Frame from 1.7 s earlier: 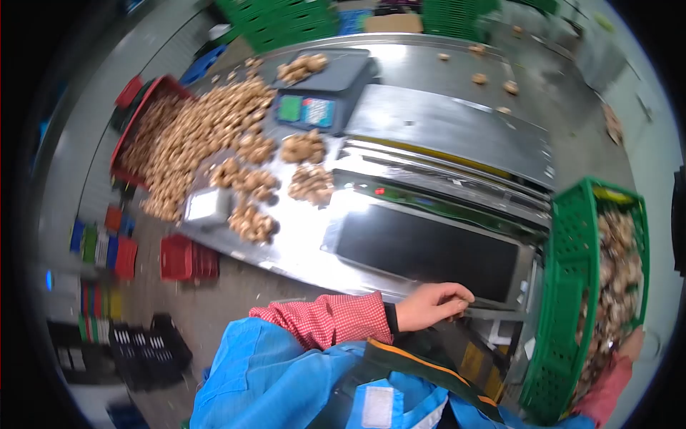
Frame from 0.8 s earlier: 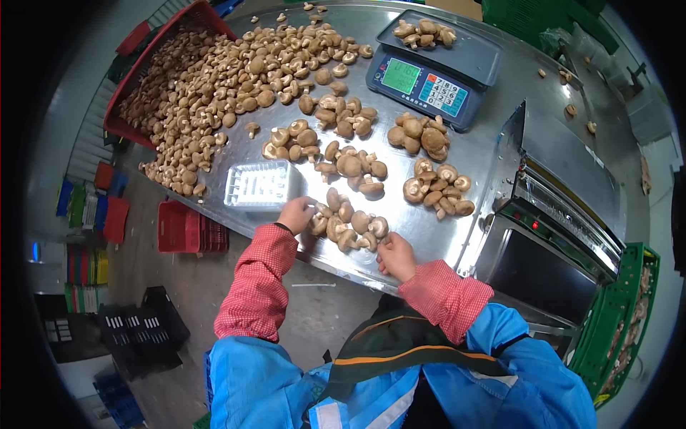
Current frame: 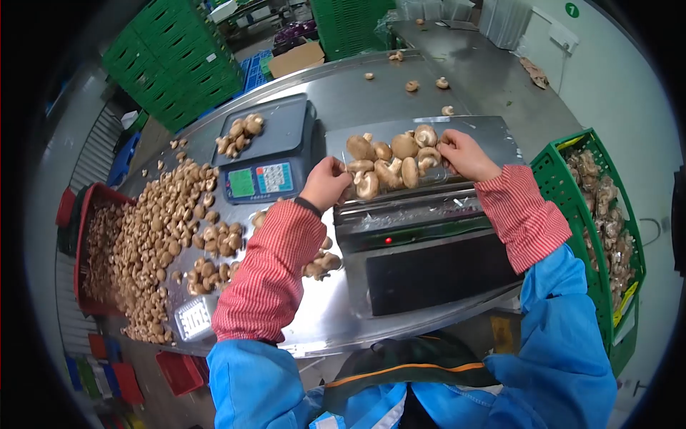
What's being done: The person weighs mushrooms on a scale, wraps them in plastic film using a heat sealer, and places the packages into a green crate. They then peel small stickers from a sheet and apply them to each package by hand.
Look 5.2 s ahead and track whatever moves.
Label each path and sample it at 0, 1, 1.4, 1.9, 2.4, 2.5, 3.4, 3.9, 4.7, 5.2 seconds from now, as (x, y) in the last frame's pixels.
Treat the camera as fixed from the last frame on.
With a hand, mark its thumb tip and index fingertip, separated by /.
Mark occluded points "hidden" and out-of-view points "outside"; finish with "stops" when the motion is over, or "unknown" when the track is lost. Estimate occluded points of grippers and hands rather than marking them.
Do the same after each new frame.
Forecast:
clear tray of mushrooms: (392, 161) (411, 152) (411, 152) (409, 161) (442, 202) (448, 241) (446, 300) (442, 324) (486, 336) (643, 269)
clear plastic wrapping film: (413, 214) (427, 206) (402, 116) (402, 168) (430, 209) (435, 240) (440, 209) stops
left hand: (350, 176)/(345, 172) (362, 203)/(360, 202) (337, 86)/(342, 88) (359, 154)/(361, 154) (382, 187)/(384, 196) (382, 228)/(390, 234) (356, 309)/(362, 322) (424, 328)/(423, 326) (442, 323)/(454, 317) (607, 295)/(608, 285)
right hand: (438, 147)/(440, 151) (498, 191)/(500, 190) (467, 78)/(466, 81) (441, 133)/(440, 140) (482, 170)/(475, 177) (488, 205)/(485, 213) (524, 258)/(524, 272) (470, 304)/(460, 301) (501, 353)/(486, 327) (646, 288)/(642, 281)

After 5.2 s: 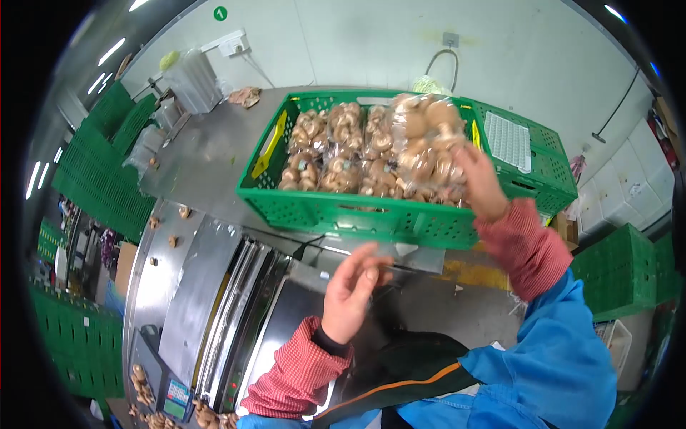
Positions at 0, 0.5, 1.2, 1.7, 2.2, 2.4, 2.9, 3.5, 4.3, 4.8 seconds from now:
clear tray of mushrooms: (234, 421) (234, 421) (234, 421) (234, 426) outside outside (180, 329) (177, 332) (176, 330) (176, 336)
clear plastic wrapping film: (234, 322) (234, 322) (234, 322) (234, 322) (234, 322) (234, 322) (234, 322) (232, 345) (201, 318) (205, 324)
left hand: (372, 269)/(374, 246) (345, 306)/(352, 297) outside outside outside outside (183, 359)/(186, 362) (197, 393)/(194, 384) (166, 339)/(168, 337) (166, 353)/(175, 350)
right hand: (456, 148)/(447, 144) (442, 128)/(434, 116) (214, 417)/(210, 414) (231, 414)/(227, 405) (222, 419)/(220, 414) (196, 409)/(193, 404) (184, 294)/(181, 289) (223, 301)/(216, 307) (174, 292)/(177, 285) (173, 294)/(181, 300)

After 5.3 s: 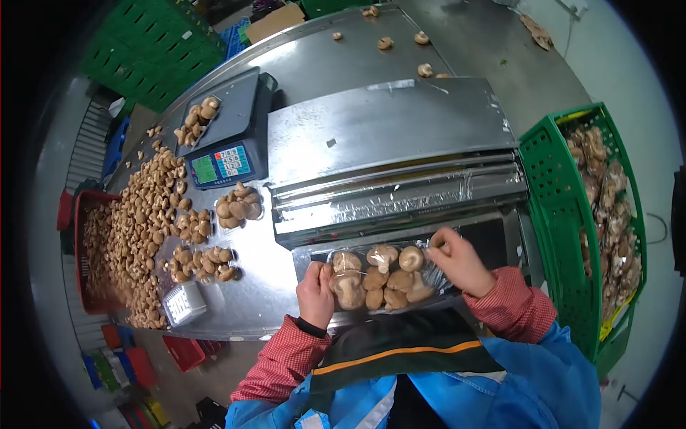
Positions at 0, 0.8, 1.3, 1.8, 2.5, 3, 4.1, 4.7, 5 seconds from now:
clear tray of mushrooms: (381, 279) (372, 314) (383, 320) (364, 405) (594, 230) (590, 151) hidden hidden hidden
clear tray of mushrooms: (214, 263) (214, 263) (214, 263) (214, 263) (214, 263) (214, 263) (221, 265) (258, 189) (353, 127)
left hand: (325, 268)/(328, 272) (283, 310)/(288, 318) (368, 320)/(367, 317) (326, 405)/(339, 380) (529, 311)/(532, 252) (416, 293)/(421, 280) (206, 282)/(198, 272) (218, 227)/(212, 202) (300, 159)/(295, 137)
right hand: (431, 250)/(434, 246) (490, 271)/(488, 287) (406, 318)/(395, 310) (338, 405)/(320, 381) (618, 236)/(608, 219) (588, 148)/(576, 148) (237, 257)/(240, 257) (298, 179)/(305, 178) (399, 124)/(404, 127)

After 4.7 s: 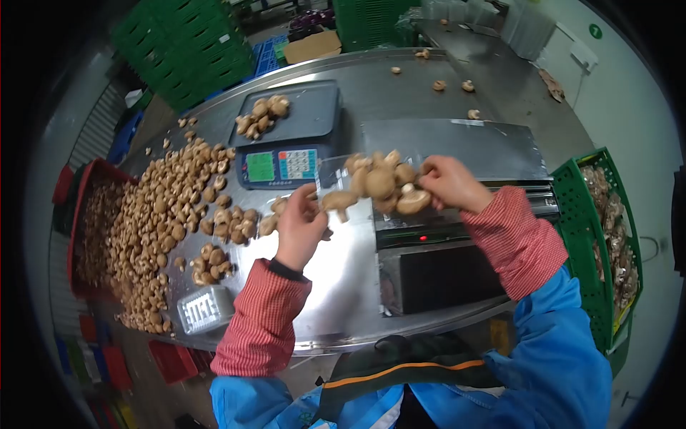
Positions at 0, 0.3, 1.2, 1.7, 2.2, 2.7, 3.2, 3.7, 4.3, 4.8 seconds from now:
clear tray of mushrooms: (377, 184) (451, 150) (459, 154) (462, 151) (471, 149) (471, 149) (470, 150) (489, 169) (476, 274) (472, 299)
brown mushroom: hidden (274, 254) (253, 252) (445, 135) (449, 138) (449, 138) (447, 140) (463, 158) (453, 272) (445, 293)
clear plastic wrapping film: (461, 212) (461, 212) (461, 212) (461, 212) (458, 214) (483, 174) (446, 161) (461, 183) (476, 208) (476, 208)
left hand: (325, 215)/(318, 188) (410, 167)/(402, 148) (259, 251)/(255, 248) (443, 144)/(435, 128) (392, 209)/(408, 190) (420, 155)/(424, 158) (426, 135)/(417, 138) (427, 152)/(428, 167) (416, 271)/(412, 272) (376, 306)/(381, 317)
right hand: (421, 181)/(423, 182) (484, 155)/(486, 157) (490, 153)/(490, 152) (492, 153)/(490, 151) (544, 197)/(536, 186) (570, 160)/(570, 159) (483, 133)/(485, 134) (504, 150)/(500, 157) (527, 241)/(525, 243) (539, 262)/(539, 274)

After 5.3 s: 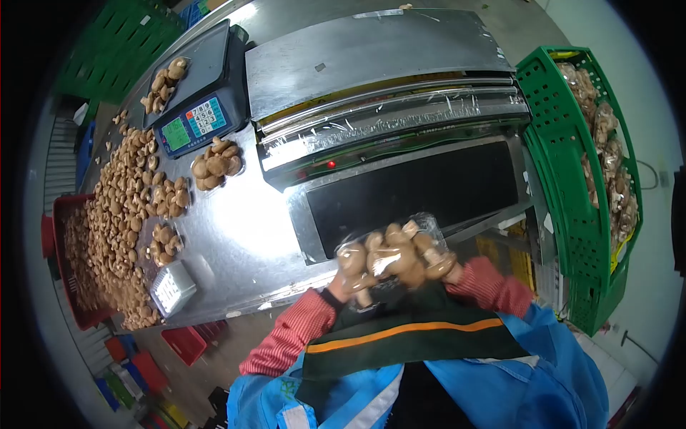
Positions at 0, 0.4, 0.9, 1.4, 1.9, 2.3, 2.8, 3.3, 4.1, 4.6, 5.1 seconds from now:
clear tray of mushrooms: (393, 260) (404, 338) (432, 273) (620, 160) (601, 120) hidden hidden hidden hidden hidden hidden
clear tray of mushrooms: (217, 163) (217, 163) (217, 163) (217, 163) (217, 163) (217, 163) (216, 168) (239, 89) (347, 46) stops
clear plastic wrapping film: (391, 119) (391, 119) (391, 119) (391, 119) (391, 119) (391, 119) (391, 119) (391, 119) (374, 119) (355, 56) (347, 69)
left hand: (370, 266)/(375, 257) (380, 324)/(378, 311) (369, 282)/(397, 266) (563, 221)/(559, 217) (424, 218)/(430, 208) (193, 197)/(193, 194) (199, 194)/(197, 191) (197, 133)/(196, 127) (265, 150)/(280, 124) (174, 85)/(192, 81) (300, 48)/(296, 52)
right hand: (454, 229)/(461, 221) (375, 329)/(353, 318) (441, 294)/(422, 266) (637, 167)/(620, 157) (605, 135)/(607, 139) (221, 145)/(225, 139) (230, 152)/(236, 145) (295, 61)/(299, 62) (485, 88)/(469, 78) (518, 16)/(518, 18) (383, 26)/(390, 28)

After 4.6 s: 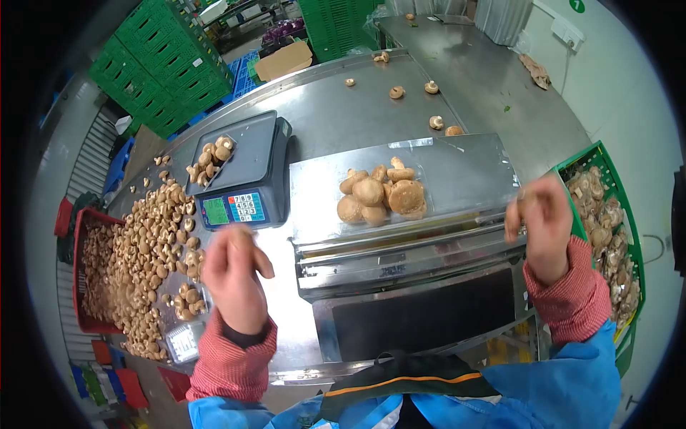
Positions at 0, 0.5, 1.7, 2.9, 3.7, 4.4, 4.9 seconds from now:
clear tray of mushrooms: (381, 194) (381, 193) (401, 330) (403, 391) (520, 365) (624, 297) hidden
clear plastic wrapping film: (386, 220) (378, 193) (420, 246) stops
left hand: (240, 238)/(254, 235) (340, 180)/(336, 181) (345, 329)/(343, 330) (386, 390)/(384, 379) (483, 375)/(489, 345) (464, 355)/(470, 344) (185, 294)/(189, 289)
right hand: (525, 197)/(525, 197) (413, 165)/(419, 163) (477, 299)/(477, 296) (382, 378)/(377, 376) (546, 349)/(526, 331) (613, 287)/(609, 285) (236, 295)/(240, 290)

